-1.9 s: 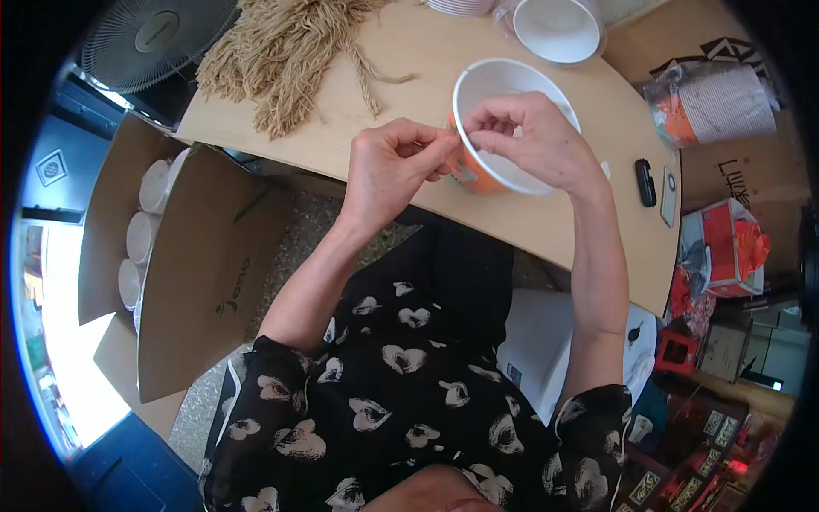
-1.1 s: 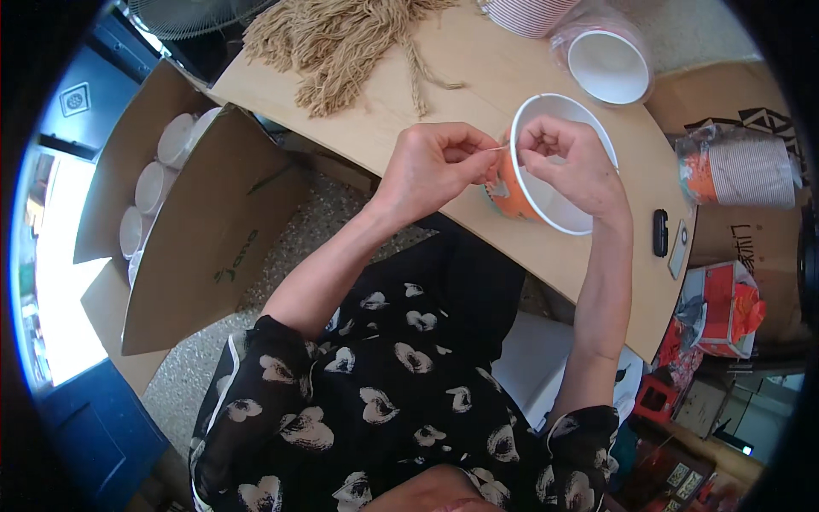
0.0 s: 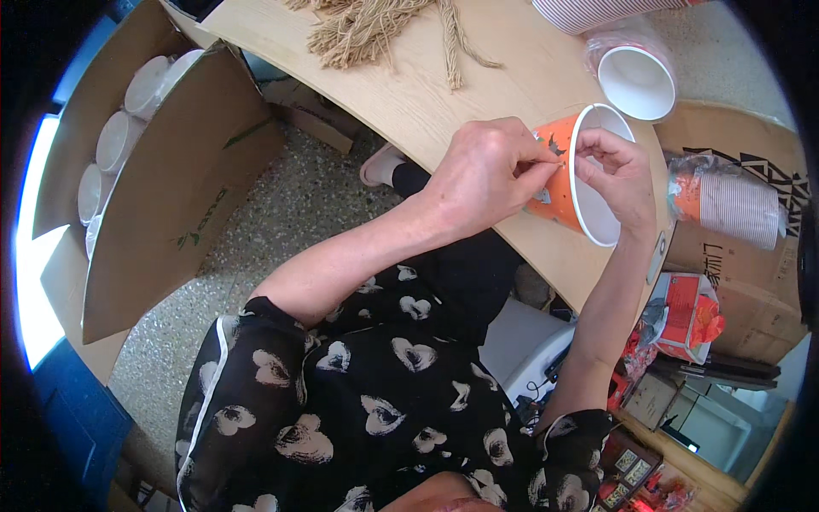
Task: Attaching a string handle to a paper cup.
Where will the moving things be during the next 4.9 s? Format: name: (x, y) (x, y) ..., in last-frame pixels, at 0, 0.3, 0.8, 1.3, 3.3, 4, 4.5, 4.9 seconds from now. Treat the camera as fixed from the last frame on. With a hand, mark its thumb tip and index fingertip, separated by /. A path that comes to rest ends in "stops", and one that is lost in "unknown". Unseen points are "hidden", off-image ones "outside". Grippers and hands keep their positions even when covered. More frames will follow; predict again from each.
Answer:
orange paper cup with white inside: (582, 175) (584, 174) (585, 174) (598, 174) (644, 221) stops
piece of tan twine: (561, 159) (563, 158) (560, 161) (540, 135) (611, 170) (607, 178) (611, 194) (619, 209)
left hand: (543, 167)/(549, 156) (545, 167)/(551, 158) (545, 168)/(548, 159) (519, 114)/(525, 106) (596, 179)/(595, 169) (607, 189)/(604, 180) (610, 193)/(619, 184) (624, 213)/(612, 212)
right hand: (570, 163)/(569, 149) (573, 168)/(569, 153) (567, 168)/(566, 162) (588, 165)/(595, 169) (639, 179)/(623, 175) (622, 186)/(616, 188) (616, 204)/(610, 207) (647, 217)/(628, 213)

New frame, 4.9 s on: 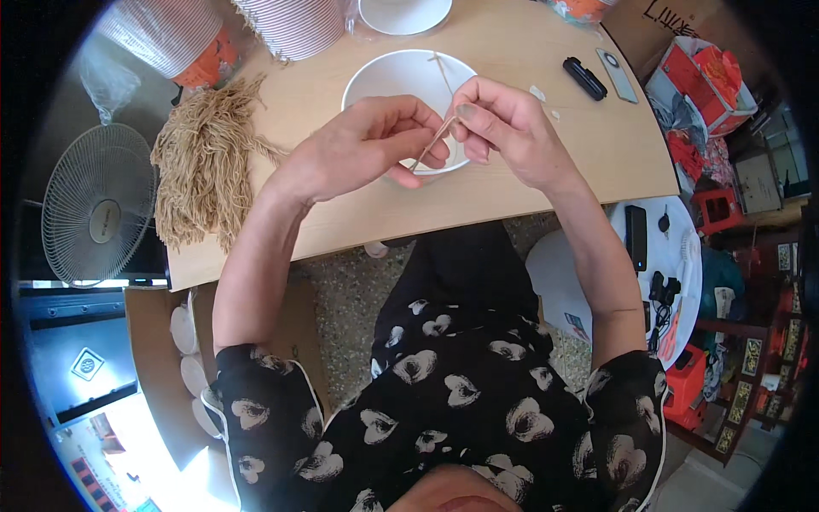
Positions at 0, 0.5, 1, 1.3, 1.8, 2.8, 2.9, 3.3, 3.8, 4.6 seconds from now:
piece of tan twine: (438, 134) (429, 141) (421, 131) (423, 129) (430, 127) (426, 133) (428, 133) (428, 137) (431, 134) (431, 142)
left hand: (437, 134)/(445, 138) (407, 150)/(415, 147) (406, 146)/(412, 117) (413, 140)/(407, 100) (412, 138)/(418, 124) (413, 134)/(415, 127) (414, 135)/(415, 129) (417, 139)/(419, 132) (424, 149)/(424, 137) (419, 147)/(420, 136)
right hand: (463, 106)/(455, 121) (449, 128)/(447, 136) (432, 108)/(424, 115) (427, 117)/(420, 122) (438, 114)/(430, 123) (430, 150)/(438, 143) (432, 148)/(440, 144) (436, 150)/(442, 145) (439, 140)/(440, 138) (435, 136)/(423, 130)

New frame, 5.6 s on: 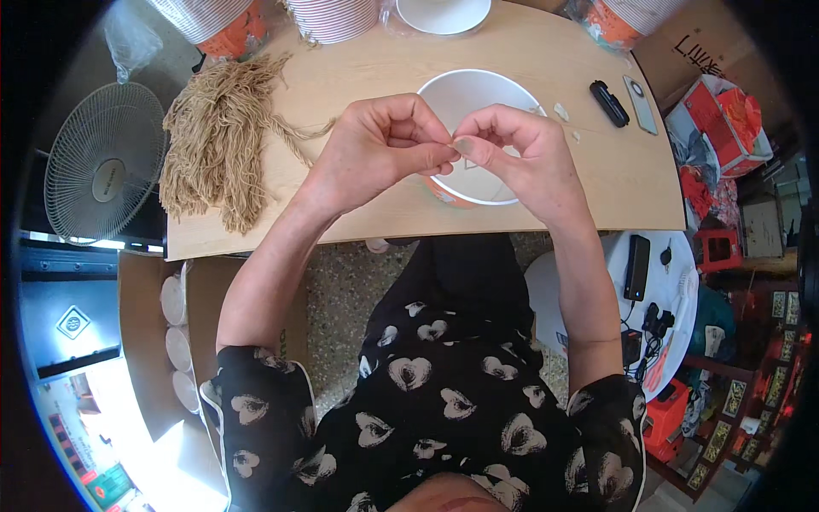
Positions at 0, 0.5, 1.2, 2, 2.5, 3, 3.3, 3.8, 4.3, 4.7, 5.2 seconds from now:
orange paper cup with white inside: (479, 136) (479, 136) (479, 136) (487, 128) (492, 126) (481, 138) (472, 113) (448, 4) outside hidden hidden
piece of tan twine: (459, 148) (459, 144) (470, 137) (479, 134) (462, 87) (420, 104) hidden hidden hidden hidden hidden
left hand: (447, 153)/(441, 147) (448, 155)/(454, 129) (451, 151)/(452, 149) (425, 136)/(422, 128) (413, 109)/(416, 109) (440, 136)/(436, 104) (415, 109)/(423, 54) (480, 105)/(527, 31) unknown
right hand: (467, 142)/(462, 138) (469, 135)/(466, 141) (482, 125)/(484, 132) (540, 146)/(535, 149) (530, 53)/(523, 58) (497, 79)/(492, 85) (524, 63)/(513, 68) (553, 40)/(529, 28) outside unknown

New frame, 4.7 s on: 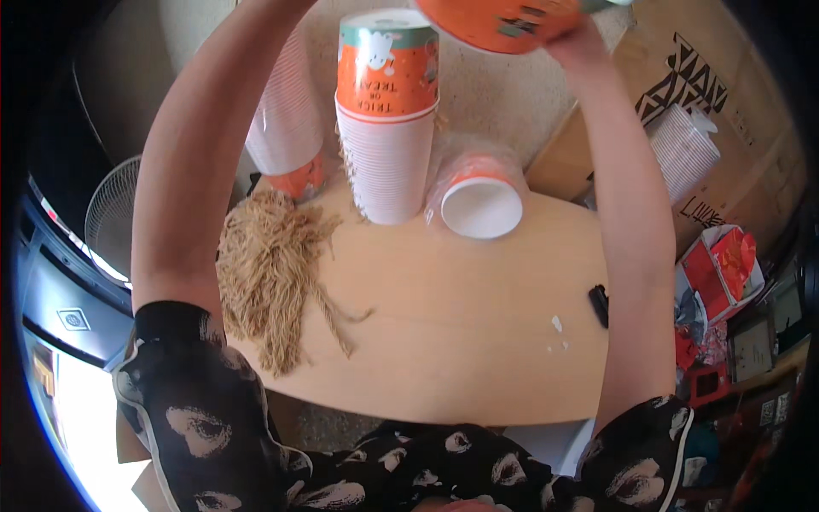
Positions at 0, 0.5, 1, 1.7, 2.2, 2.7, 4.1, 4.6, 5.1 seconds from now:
orange paper cup with white inside: (512, 18) (397, 58) (426, 108) stops
orange paper cup with white inside: (482, 206) (482, 206) (482, 206) (482, 212) (487, 240) (503, 332) (464, 329) stops
piece of tan twine: hidden hidden hidden hidden hidden hidden (337, 324) (397, 386) (453, 399)
right hand: (546, 6)/outside (475, 55)/(468, 62) (526, 198)/(531, 190) (513, 203)/(517, 192) (528, 239)/(533, 233) (553, 326)/(559, 339) (438, 403)/(434, 400) (426, 417)/(419, 410) (589, 388)/(581, 388)

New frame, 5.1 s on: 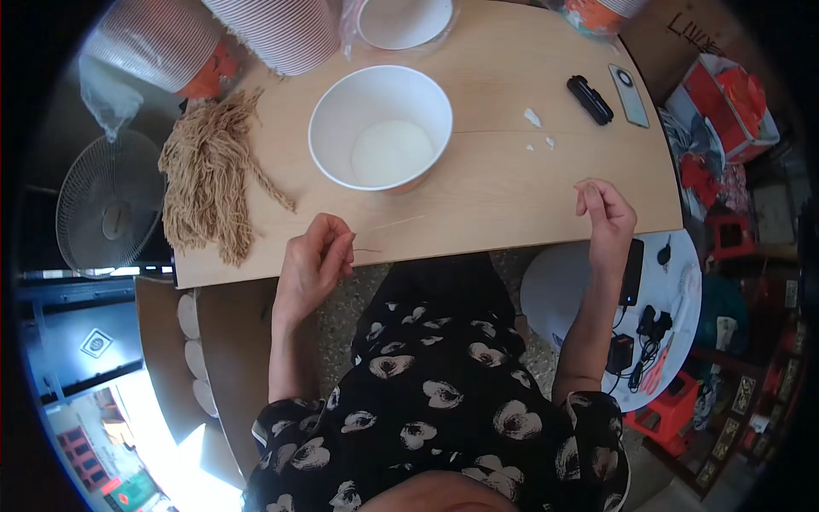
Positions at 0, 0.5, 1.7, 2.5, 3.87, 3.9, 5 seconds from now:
orange paper cup with white inside: (381, 129) (381, 129) (364, 124) (364, 118) stops
piece of tan twine: (403, 223) (477, 187) (426, 155) (453, 183) (461, 174) (458, 168) (420, 145)
left hand: (348, 238)/(346, 243) (384, 248)/(378, 245) (394, 164)/(399, 129) (446, 188)/(439, 178) (413, 174)/(413, 167) (402, 158)/(404, 150) (400, 141)/(406, 132)
right hand: (586, 185)/(576, 188) (596, 148)/(590, 143) (433, 162)/(428, 153) (461, 182)/(466, 171) (458, 183)/(456, 178) (456, 176)/(454, 172) (423, 151)/(424, 149)

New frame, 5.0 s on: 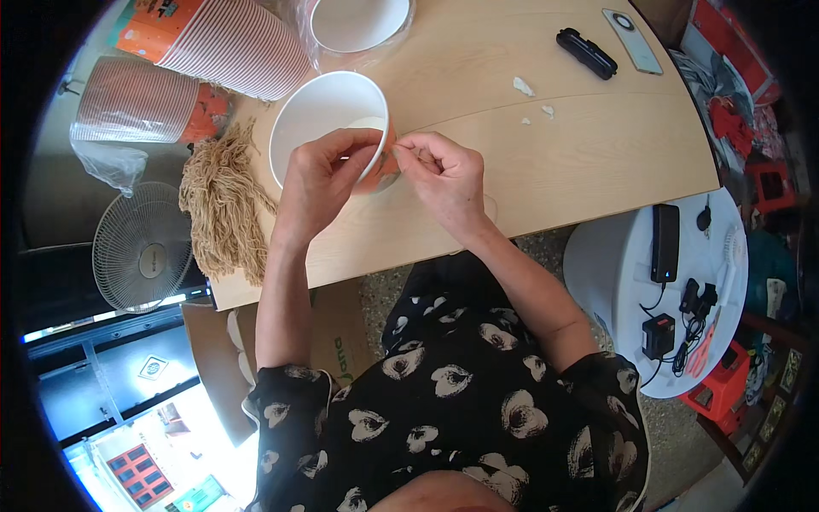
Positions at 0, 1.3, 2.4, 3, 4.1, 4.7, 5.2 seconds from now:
orange paper cup with white inside: (333, 132) (297, 168) (318, 193) stops
piece of tan twine: (394, 147) (370, 130) (397, 134) (408, 133) (448, 172) (435, 178) (407, 145)
left hand: (371, 149)/(377, 137) (374, 174)/(365, 118) (379, 150)/(388, 147) (385, 150)/(394, 151) (386, 140)/(395, 143) (393, 152)/(402, 148) (394, 153)/(396, 140)
right hand: (399, 153)/(400, 150) (375, 136)/(370, 134) (411, 123)/(400, 109) (426, 95)/(413, 82) (431, 155)/(402, 138) (417, 144)/(414, 132) (419, 142)/(412, 141)

